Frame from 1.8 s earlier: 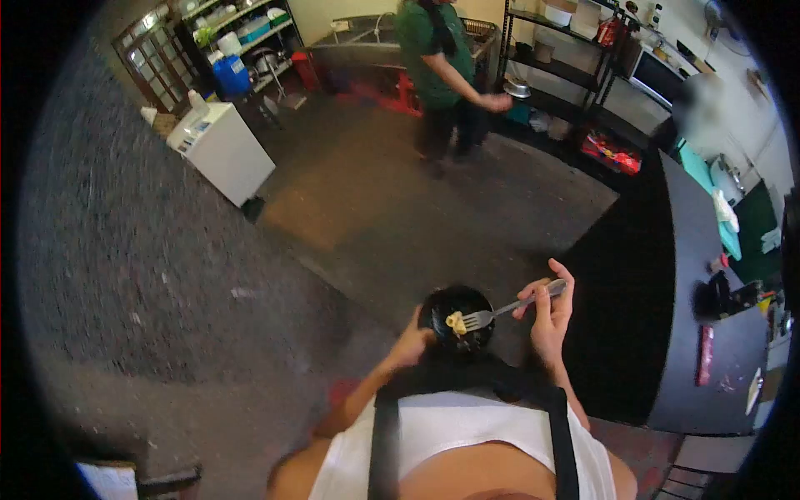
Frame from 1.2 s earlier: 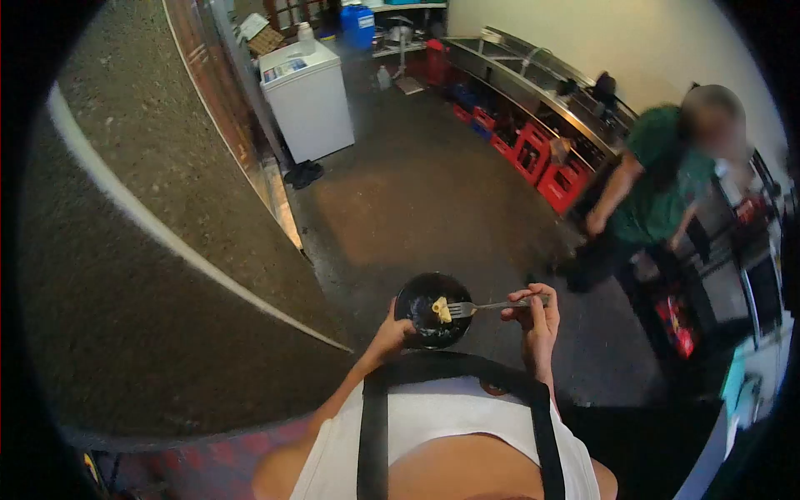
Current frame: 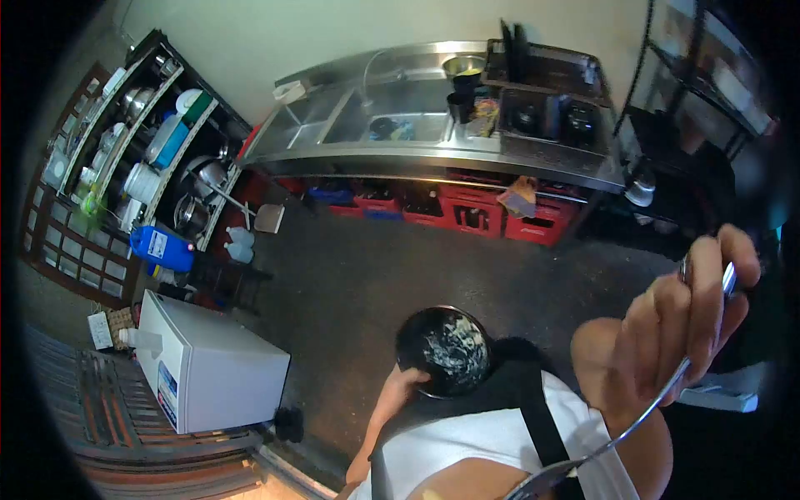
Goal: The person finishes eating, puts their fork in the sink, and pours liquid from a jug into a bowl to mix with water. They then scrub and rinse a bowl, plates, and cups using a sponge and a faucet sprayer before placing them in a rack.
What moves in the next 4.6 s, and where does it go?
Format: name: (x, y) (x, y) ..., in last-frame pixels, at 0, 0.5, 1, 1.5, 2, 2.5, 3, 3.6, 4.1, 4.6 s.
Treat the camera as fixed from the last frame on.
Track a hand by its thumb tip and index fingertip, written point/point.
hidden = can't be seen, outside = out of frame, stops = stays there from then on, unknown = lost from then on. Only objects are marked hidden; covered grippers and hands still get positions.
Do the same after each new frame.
black food bowl: (442, 351) (367, 209) (404, 132) (408, 163) (412, 160) (417, 154) (412, 146) (427, 140) stops
metal fork: (640, 421) (447, 155) hidden hidden hidden hidden hidden (441, 146) (441, 146) hidden
yellow sponge: (469, 71) (469, 71) (469, 71) (469, 71) (466, 67) (435, 50) (399, 112) (422, 51) (460, 73) (434, 64)
left hand: (422, 370)/(424, 351) (338, 185)/(344, 183) (380, 117)/(386, 121) (390, 143)/(394, 142) (392, 137)/(394, 135) (396, 129)/(394, 130) (387, 119)/(390, 120) (378, 109)/(382, 111) (364, 127)/(366, 129) (284, 143)/(273, 141)
right hand: (746, 284)/(747, 256) (399, 46)/(387, 46) (378, 95)/(380, 85) (418, 71)/(421, 72) (460, 69)/(466, 63) (430, 50)/(434, 49) (395, 98)/(397, 103) (412, 49)/(424, 47) (456, 70)/(461, 70) (369, 27)/(375, 17)

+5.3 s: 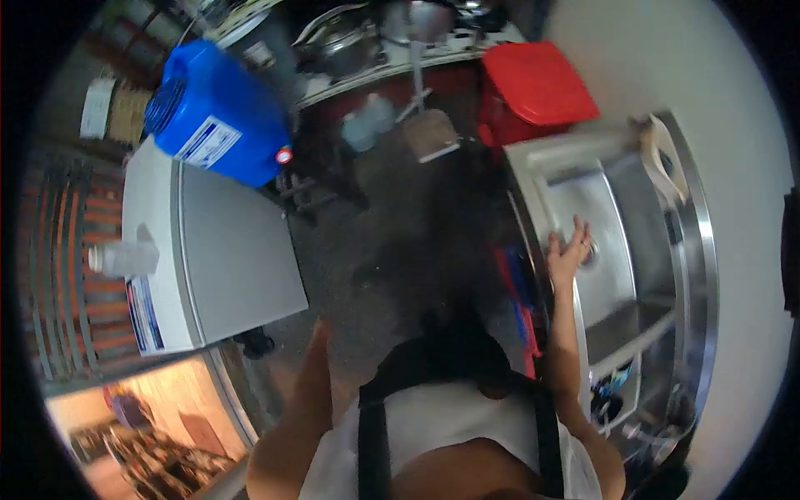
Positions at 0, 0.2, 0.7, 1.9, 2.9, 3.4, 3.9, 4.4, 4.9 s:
stainless steel bowl: (664, 442) (664, 442) (664, 442) (664, 442) (664, 442) (666, 441) (651, 419) (650, 411) (642, 411)
translucent dish soap jug: (359, 131) (359, 131) (359, 131) (425, 197) outside outside outside stops
small white jug cap: (349, 119) (349, 119) (349, 119) (418, 166) outside hidden hidden hidden hidden
left hand: (337, 318)/(335, 308) (354, 256)/(353, 253) (359, 144)/(360, 146) (417, 182)/(412, 183) outside (685, 491)/(681, 486) (674, 439)/(667, 439) (668, 446)/(665, 444) (663, 450)/(665, 441)
right hand: (554, 235)/(578, 215) (533, 193)/(551, 179) (520, 146)/(536, 142) (447, 203)/(458, 192) outside outside outside (677, 494)/(677, 491) (678, 489)/(678, 486)

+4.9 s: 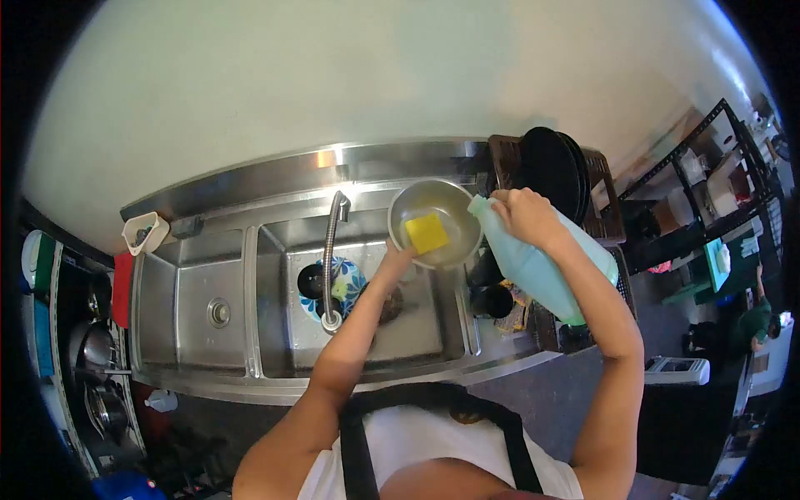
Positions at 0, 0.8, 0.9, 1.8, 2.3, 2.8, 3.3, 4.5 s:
yellow sponge: (426, 232) (412, 241) (411, 243) (408, 247) (412, 213) (400, 266) (364, 331) (315, 309)
stainless steel bowl: (435, 224) (428, 227) (428, 229) (426, 228) (427, 187) (416, 240) (386, 320) (359, 334)
translucent dish soap jug: (545, 260) (545, 263) (544, 262) (538, 259) (528, 242) (489, 146) (461, 177) (455, 172)
small white jug cap: hidden hidden hidden hidden (392, 258) (370, 324) (357, 365) hidden
left hand: (413, 243)/(406, 235) (402, 255)/(391, 244) (402, 258)/(391, 246) (398, 259)/(390, 249) (395, 228)/(405, 233) (393, 284)/(399, 284) (362, 345)/(368, 347) (312, 342)/(312, 334)
right hand: (498, 199)/(497, 195) (479, 220)/(487, 219) (477, 223)/(485, 221) (472, 219)/(478, 216) (496, 174)/(498, 159) (519, 88)/(523, 78) (476, 157)/(488, 151) (325, 215)/(343, 205)

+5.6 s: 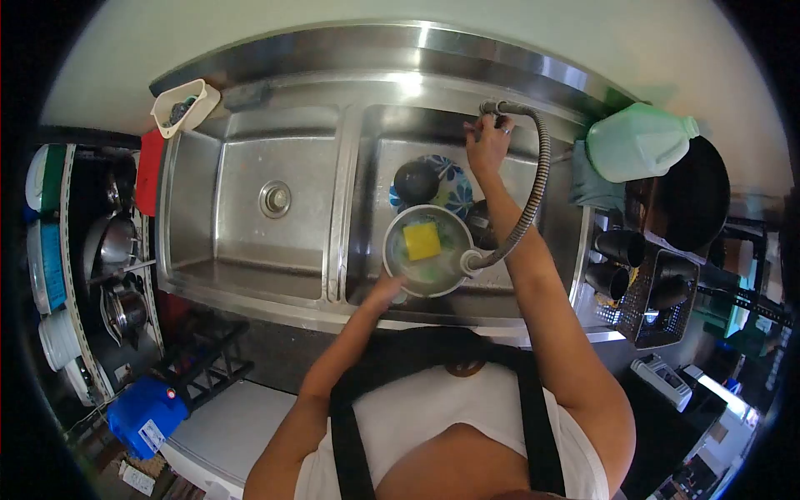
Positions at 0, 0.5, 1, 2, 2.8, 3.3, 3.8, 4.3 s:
yellow sponge: (421, 240) (419, 239) (422, 241) (392, 154) (346, 100) stops
stainless steel bowl: (428, 251) (425, 251) (431, 254) (385, 153) (346, 97) stops
small white jug cap: hidden hidden hidden (346, 207) (318, 153) (307, 173) (363, 227) (400, 245)
flexible metal faucet sprayer: (541, 181) (541, 181) (541, 181) (541, 181) (541, 181) (541, 181) (528, 188) (510, 192)
left hand: (405, 273)/(406, 273) (405, 274)/(408, 272) (413, 275)/(411, 264) (355, 183)/(357, 182) (322, 127)/(332, 132) (302, 126)/(309, 134) (353, 209)/(365, 196) (399, 240)/(401, 215)
right hand: (467, 125)/(481, 120) (468, 124)/(481, 120) (468, 120)/(481, 120) (489, 122)/(500, 113) (483, 120)/(503, 110) (481, 126)/(507, 116) (481, 122)/(511, 115) (493, 138)/(525, 132)

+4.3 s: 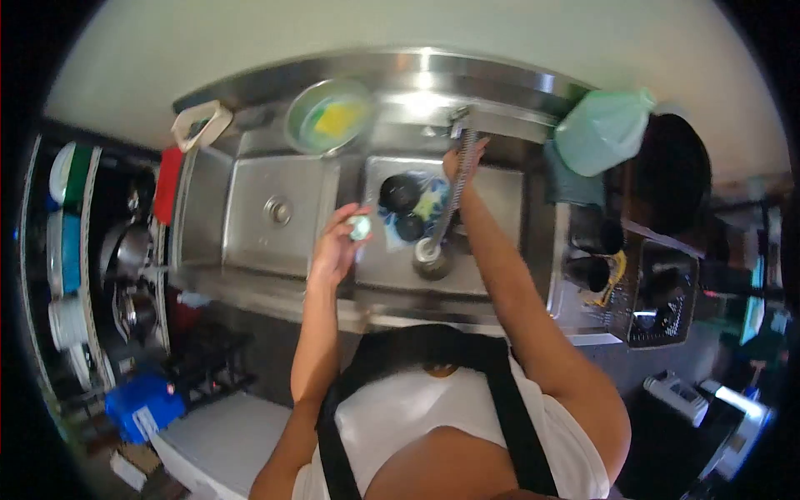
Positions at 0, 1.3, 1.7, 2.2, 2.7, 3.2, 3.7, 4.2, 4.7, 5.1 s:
yellow sponge: (335, 120) (335, 120) (335, 120) (335, 120) (335, 120) (335, 120) (327, 115) (316, 115) (343, 91) (589, 224)
small white jug cap: (359, 227) (652, 94) stops
left hand: (354, 220)/(358, 201) (657, 99)/(664, 58) (339, 302)/(331, 286) (300, 270)/(296, 254) (305, 252)/(308, 232) (303, 196)/(308, 181) (316, 268)/(329, 257) (302, 252)/(313, 240) (367, 310)/(383, 297) (572, 259)/(583, 237)
right hand: (457, 142)/(487, 134) (491, 172)/(493, 153) (442, 131)/(446, 131) (448, 129)/(450, 135) (476, 212)/(487, 201) (379, 142)/(386, 107) (329, 143)/(319, 115) (319, 122)/(324, 119) (336, 117)/(349, 84) (584, 236)/(598, 223)

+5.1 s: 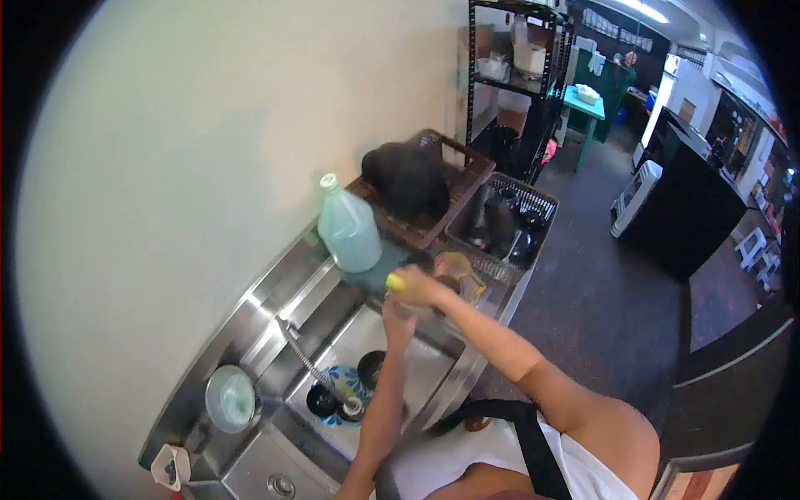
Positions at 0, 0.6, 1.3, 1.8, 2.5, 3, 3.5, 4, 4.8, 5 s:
yellow sponge: (396, 282) (392, 303) (381, 370) (385, 420) (296, 428) (301, 436) (302, 410) (297, 419) hidden hidden
black cup: (416, 265) (394, 295) (379, 436) (354, 433) (322, 441) (311, 432) (321, 436) (333, 451) (342, 438) (344, 434)
left hand: (416, 308)/(403, 292) (409, 302)/(381, 284) (366, 429)/(376, 427) (330, 437)/(345, 431) (284, 437)/(300, 424) (282, 432)/(297, 417) (289, 438)/(307, 420) (317, 450)/(317, 431) (316, 427)/(322, 426) (317, 430)/(325, 427)
right hand: (396, 294)/(393, 277) (396, 311)/(392, 303) (385, 378)/(379, 374) (388, 431)/(375, 415) (289, 438)/(290, 430) (291, 446)/(286, 430) (294, 423)/(292, 405) (300, 428)/(302, 424) (347, 463)/(341, 456) (337, 453)/(329, 444)

